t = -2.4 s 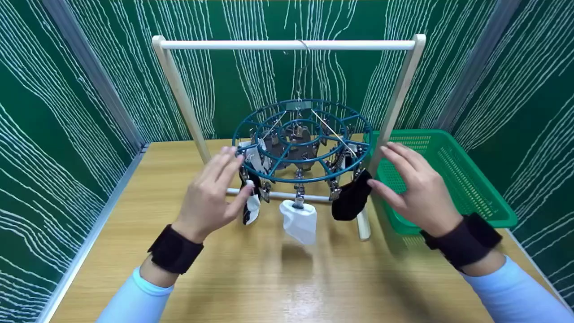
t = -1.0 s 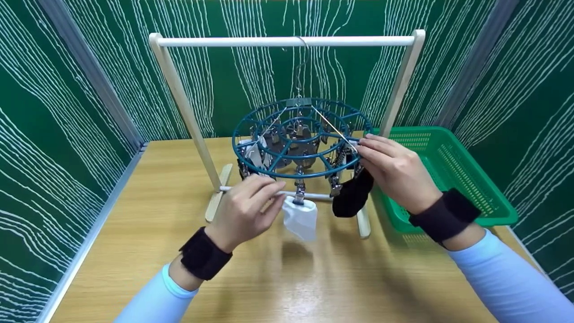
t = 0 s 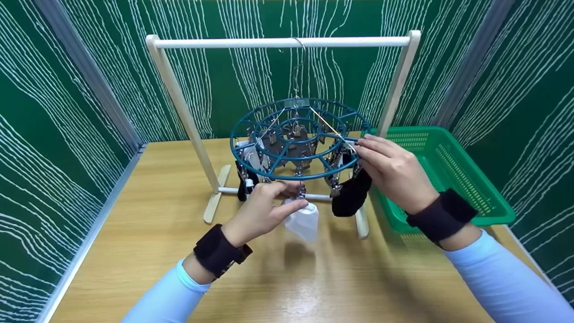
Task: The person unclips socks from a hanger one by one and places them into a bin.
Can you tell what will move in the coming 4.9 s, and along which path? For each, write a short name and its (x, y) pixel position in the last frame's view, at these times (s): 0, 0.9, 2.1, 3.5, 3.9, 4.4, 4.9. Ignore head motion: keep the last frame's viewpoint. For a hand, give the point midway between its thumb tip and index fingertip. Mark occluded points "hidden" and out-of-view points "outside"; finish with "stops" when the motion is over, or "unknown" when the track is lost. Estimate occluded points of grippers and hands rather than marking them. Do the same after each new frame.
white sock: (303, 222) (303, 222) (306, 221) (309, 227) (321, 233) (341, 225) (368, 206)
right hand: (370, 153) (374, 163) (325, 224) (324, 224) (329, 219) (348, 210) (378, 194)

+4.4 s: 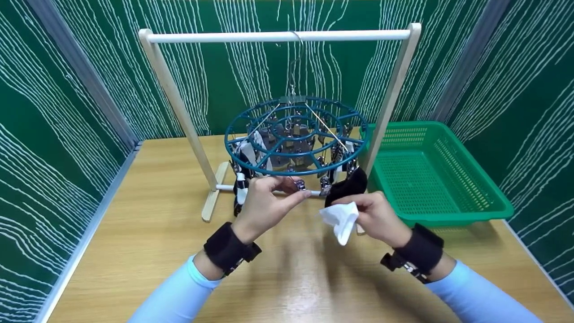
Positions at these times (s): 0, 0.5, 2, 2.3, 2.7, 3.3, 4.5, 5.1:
white sock: (341, 221) (370, 202) (410, 141) (408, 147) (415, 157) (406, 178) (420, 184) (420, 184)
right hand: (348, 206) (378, 189) (424, 130) (423, 139) (435, 151) (418, 172) (407, 173) (409, 156)

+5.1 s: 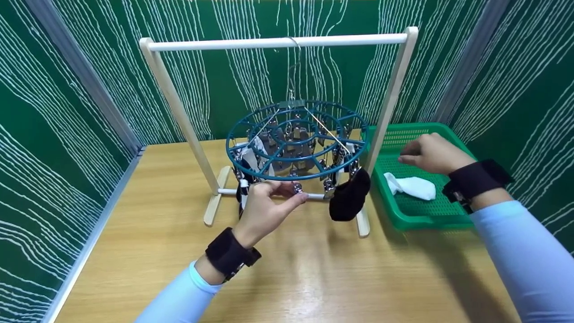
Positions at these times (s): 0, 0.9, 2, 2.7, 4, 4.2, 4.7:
left hand: (315, 191) (317, 191) (314, 196) (259, 167) (270, 172) (280, 175) (294, 176)
right hand: (410, 159) (370, 160) (332, 173) (338, 172) (358, 156) (356, 155) (324, 176)

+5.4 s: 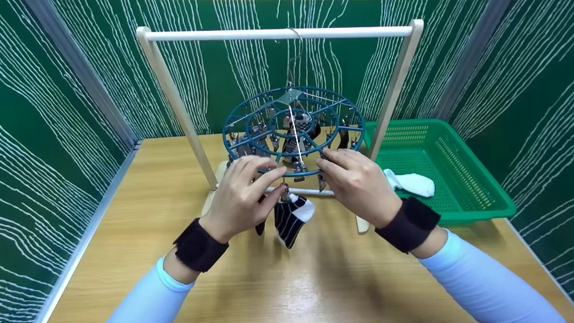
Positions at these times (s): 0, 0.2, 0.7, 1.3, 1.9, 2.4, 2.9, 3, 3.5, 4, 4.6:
black and white striped sock: (292, 219) (292, 219) (292, 219) (292, 219) (299, 214) (299, 213) (300, 213) stops
left hand: (296, 177) (294, 195) (300, 194) (309, 196) (314, 193) stops
right hand: (330, 165) (334, 164) (339, 164) (341, 163) (342, 166) (359, 179) (339, 198) (334, 203) (316, 211) stops

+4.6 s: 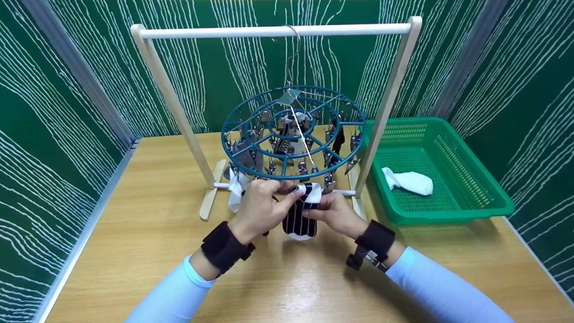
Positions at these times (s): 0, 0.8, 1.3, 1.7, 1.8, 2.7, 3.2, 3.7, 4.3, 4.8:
black and white striped sock: (301, 213) (318, 213) (333, 208) (351, 207) (358, 202) (409, 157) (416, 145) (421, 149) (404, 156) (396, 170)
right hand: (315, 211) (332, 210) (347, 202) (363, 192) (369, 187) (422, 142) (432, 131) (436, 139) (430, 152) (411, 175)

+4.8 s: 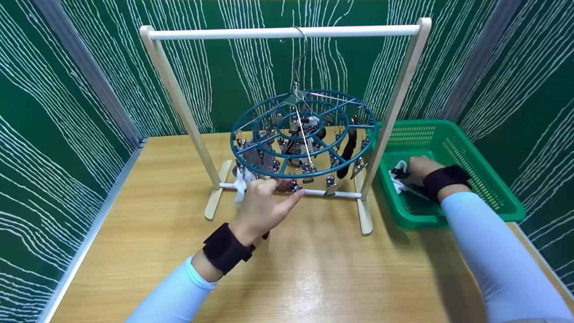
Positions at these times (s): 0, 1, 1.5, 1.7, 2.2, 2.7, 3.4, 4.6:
black and white striped sock: (403, 173) (427, 189) stops
left hand: (312, 188) (311, 189) (312, 189) (313, 190) (312, 189) (306, 189) (273, 163) (293, 170)
right hand: (417, 178) (416, 154) (413, 131) (404, 134) (357, 163) (356, 162) (365, 153) (344, 163)

